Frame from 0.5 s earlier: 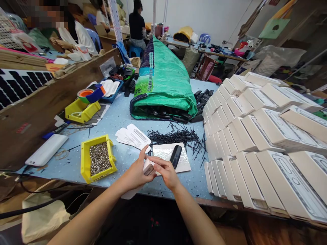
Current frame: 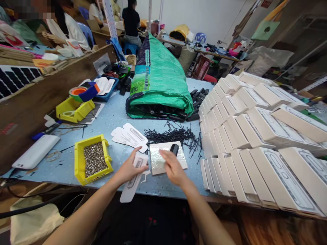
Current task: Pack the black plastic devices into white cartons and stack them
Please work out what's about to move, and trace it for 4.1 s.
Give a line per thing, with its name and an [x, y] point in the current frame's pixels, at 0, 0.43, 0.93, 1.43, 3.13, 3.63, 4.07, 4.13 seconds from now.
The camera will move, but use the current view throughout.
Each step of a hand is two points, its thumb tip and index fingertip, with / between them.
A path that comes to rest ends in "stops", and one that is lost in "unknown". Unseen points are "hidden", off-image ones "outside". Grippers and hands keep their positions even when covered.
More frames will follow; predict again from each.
white carton: [134, 176] [143, 159] [139, 166] [144, 162] hidden outside hidden hidden
white carton: [135, 135] [135, 135] [135, 135] [135, 135] [138, 137] [130, 147] [128, 155] [128, 155]
black plastic device: [173, 152] [164, 157] [140, 165] hidden hidden hidden hidden hidden
left hand: [147, 166]/[141, 146] [134, 155]/[139, 155] [143, 173]/[137, 157] [149, 168]/[145, 153] [131, 129]/[135, 121] [130, 142]/[128, 142] [98, 152]/[102, 151] [96, 159]/[101, 157]
right hand: [165, 164]/[156, 154] [161, 160]/[172, 153] [166, 130]/[166, 129] [170, 142]/[171, 140] unknown

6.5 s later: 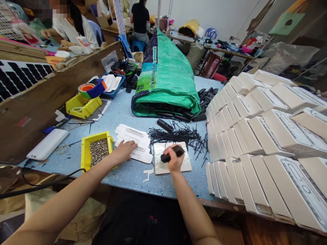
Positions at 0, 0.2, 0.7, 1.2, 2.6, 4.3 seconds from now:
white carton: [136, 151] [136, 150] [141, 164] [146, 171] [141, 166] outside
black plastic device: [172, 153] [173, 150] [165, 147] [165, 147] [151, 156] hidden
left hand: [126, 157]/[136, 146] [128, 158]/[138, 145] [147, 166]/[149, 165] [149, 179]/[153, 166] [145, 171]/[144, 154] unknown
right hand: [167, 147]/[167, 149] [173, 139]/[176, 141] [147, 159]/[147, 147] [159, 161]/[152, 154] [171, 151]/[168, 148] outside

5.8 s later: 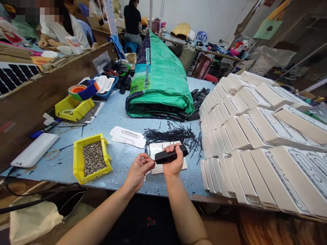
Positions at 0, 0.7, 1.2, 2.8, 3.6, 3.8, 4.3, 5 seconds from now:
white carton: [128, 138] [128, 138] [128, 138] [139, 138] [139, 165] [143, 172] [140, 176] [144, 159]
black plastic device: [171, 154] [170, 156] [173, 154] [163, 154] [164, 155] [164, 155] [164, 155] [164, 158]
left hand: [154, 161]/[147, 158] [154, 162]/[145, 164] [145, 151]/[145, 139] [139, 151]/[145, 149] [140, 177]/[142, 154] [147, 180]/[148, 163] [151, 175]/[146, 148] [140, 159]/[139, 155]
right hand: [178, 146]/[176, 147] [174, 148]/[175, 150] [166, 150]/[167, 151] [154, 150]/[154, 143] [146, 170]/[147, 169] [150, 165]/[145, 155] [149, 169]/[144, 156] [151, 165]/[162, 151]

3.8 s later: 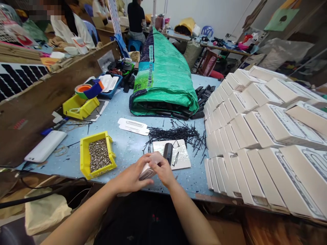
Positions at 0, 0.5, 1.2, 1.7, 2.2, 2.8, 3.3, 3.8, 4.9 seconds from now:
white carton: [147, 170] [143, 174] [147, 157] [149, 161] [153, 161] [148, 160] outside hidden hidden
white carton: [133, 127] [133, 127] [133, 127] [133, 127] [133, 127] [133, 127] [139, 128] [134, 147] [130, 145]
black plastic device: [168, 154] [168, 154] [168, 156] [149, 161] hidden hidden hidden hidden hidden
left hand: [150, 178]/[152, 161] [154, 173]/[150, 146] [144, 157]/[143, 153] [153, 171]/[147, 153] [154, 169]/[152, 154] [153, 163]/[144, 146] [137, 123]/[137, 117] [133, 140]/[133, 133] [104, 154]/[105, 158]
right hand: [154, 163]/[149, 153] [153, 167]/[148, 155] [155, 163]/[166, 149] [174, 160]/[172, 160] [157, 157]/[154, 149] [143, 179]/[150, 154] outside [182, 139]/[181, 132] [175, 158]/[175, 148]

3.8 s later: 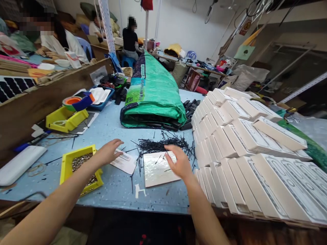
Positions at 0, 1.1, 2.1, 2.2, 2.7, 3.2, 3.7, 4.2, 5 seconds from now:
white carton: [123, 161] [118, 158] [118, 158] [118, 158] [118, 158] [122, 156] [136, 188] [140, 185] [130, 163]
black plastic device: hidden [161, 165] [162, 167] [161, 166] [171, 169] [165, 164] [166, 163] [166, 163] [166, 160]
left hand: [121, 153]/[122, 145] [88, 170]/[89, 175] [147, 170]/[140, 169] [146, 169]/[138, 170] [139, 170]/[137, 163] [123, 161]/[127, 159] [138, 198]/[143, 183] [147, 190]/[144, 163] [119, 158]/[124, 158]
right hand: [170, 149]/[169, 143] [163, 169]/[164, 159] [170, 156]/[169, 159] [170, 155]/[169, 159] [166, 163]/[167, 166] [168, 153]/[173, 153] [137, 189]/[141, 188] [149, 174]/[142, 165] [160, 163]/[164, 153]

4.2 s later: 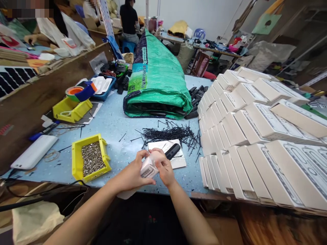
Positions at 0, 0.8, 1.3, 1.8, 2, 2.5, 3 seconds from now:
white carton: [146, 171] [136, 152] [121, 159] [134, 153] [140, 156] [139, 159] [158, 174]
black plastic device: [172, 152] [172, 149] [121, 156] hidden hidden hidden hidden
left hand: [153, 177]/[149, 151] [125, 147]/[130, 147] [129, 165]/[120, 151] [139, 161]/[132, 148] [143, 163]/[135, 143] [145, 164]/[135, 143] [140, 156]/[136, 143]
right hand: [154, 162]/[147, 153] [165, 152]/[170, 142] [139, 169]/[134, 163] [156, 140]/[154, 136] [156, 142]/[156, 137] [139, 158]/[135, 153] [154, 200]/[162, 166]

